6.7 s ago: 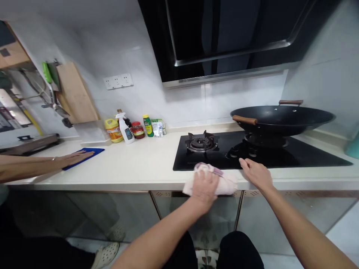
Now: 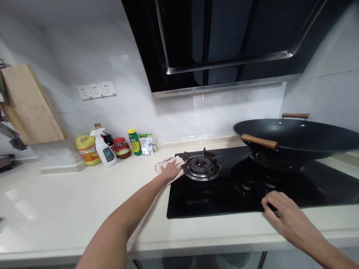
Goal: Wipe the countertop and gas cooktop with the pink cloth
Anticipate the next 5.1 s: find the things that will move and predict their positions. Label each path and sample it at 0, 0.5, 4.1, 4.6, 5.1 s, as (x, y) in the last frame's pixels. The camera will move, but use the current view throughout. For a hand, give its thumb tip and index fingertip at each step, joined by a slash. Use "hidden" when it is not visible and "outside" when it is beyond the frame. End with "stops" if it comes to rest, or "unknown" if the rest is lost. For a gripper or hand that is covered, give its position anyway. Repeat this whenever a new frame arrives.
pink cloth: (171, 169) (174, 190) (234, 174) (228, 185) (212, 199)
left hand: (181, 165)/(182, 163) (185, 188)/(186, 182) (156, 229)/(159, 214) stops
right hand: (265, 208)/(263, 210) (265, 208)/(264, 209) (222, 174)/(222, 167) (219, 189)/(219, 182) (203, 200)/(201, 199)

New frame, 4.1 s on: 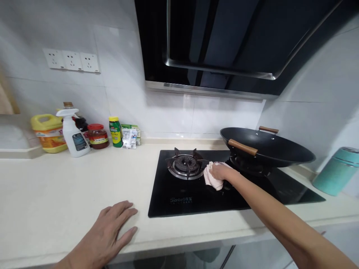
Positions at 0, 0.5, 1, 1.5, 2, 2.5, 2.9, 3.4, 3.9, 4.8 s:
pink cloth: (215, 175) (210, 184) (195, 198) (194, 218) (295, 225) (221, 198) (210, 207) (210, 207) (210, 207) (166, 208)
left hand: (133, 229)/(138, 213) (133, 228)/(137, 213) (133, 228)/(136, 213) (133, 226)/(136, 210) (137, 222)/(138, 208) (137, 221)/(137, 210) (137, 221)/(137, 210) (139, 221)/(137, 210) (137, 222)/(137, 210) (132, 221)/(133, 214)
right hand: (205, 174)/(205, 168) (201, 188)/(201, 181) (187, 198)/(184, 197) (179, 235)/(174, 217) (284, 216)/(298, 220) (209, 195)/(211, 181) outside outside outside (140, 233)/(142, 211)

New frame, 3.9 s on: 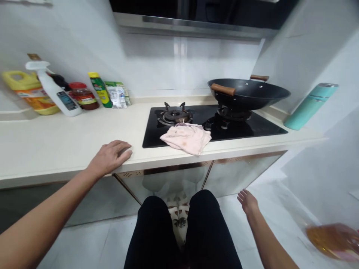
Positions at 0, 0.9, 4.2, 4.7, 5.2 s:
pink cloth: (187, 139) (153, 139) (247, 141) (270, 131) (200, 145)
left hand: (132, 149)/(132, 145) (127, 147)/(128, 147) (118, 142)/(119, 143) (125, 143)/(125, 143) (161, 144)/(160, 136)
right hand: (232, 178)/(231, 178) (133, 151)/(135, 143) (236, 138)/(235, 135) (261, 124)/(262, 123) (186, 148)/(184, 142)

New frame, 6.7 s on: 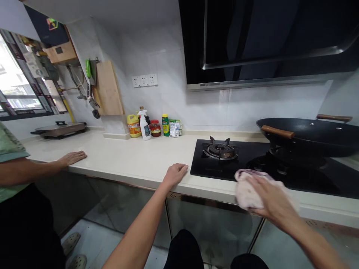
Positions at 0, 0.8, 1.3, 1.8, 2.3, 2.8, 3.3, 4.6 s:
pink cloth: (259, 192) (199, 187) (252, 193) (302, 202) (208, 183) (215, 179) (218, 180) (210, 170)
left hand: (187, 166)/(188, 168) (187, 165)/(187, 168) (186, 166)/(186, 168) (188, 168)/(188, 169) (187, 168)/(187, 169) (186, 167)/(186, 166) (236, 179)/(231, 170) (235, 174)/(225, 163)
right hand: (250, 205)/(245, 179) (192, 195)/(187, 178) (246, 202)/(235, 184) (289, 207)/(276, 186) (204, 175)/(203, 166) (240, 175)/(237, 173) (245, 172)/(242, 176) (239, 181)/(237, 176)

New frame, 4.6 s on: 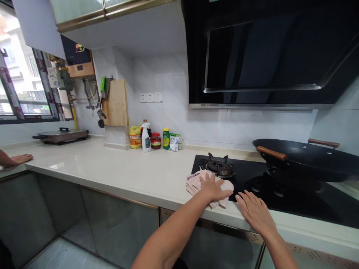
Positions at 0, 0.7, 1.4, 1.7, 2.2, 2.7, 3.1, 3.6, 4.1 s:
pink cloth: (209, 188) (185, 199) (154, 179) (141, 182) (182, 202) (213, 209) (160, 200) (133, 192) (198, 207)
left hand: (234, 193)/(223, 181) (203, 198)/(198, 185) (168, 176)/(166, 172) (156, 181)/(155, 176) (199, 207)/(194, 194) (226, 232)/(223, 208) (165, 214)/(169, 197) (137, 205)/(143, 188) (206, 227)/(209, 203)

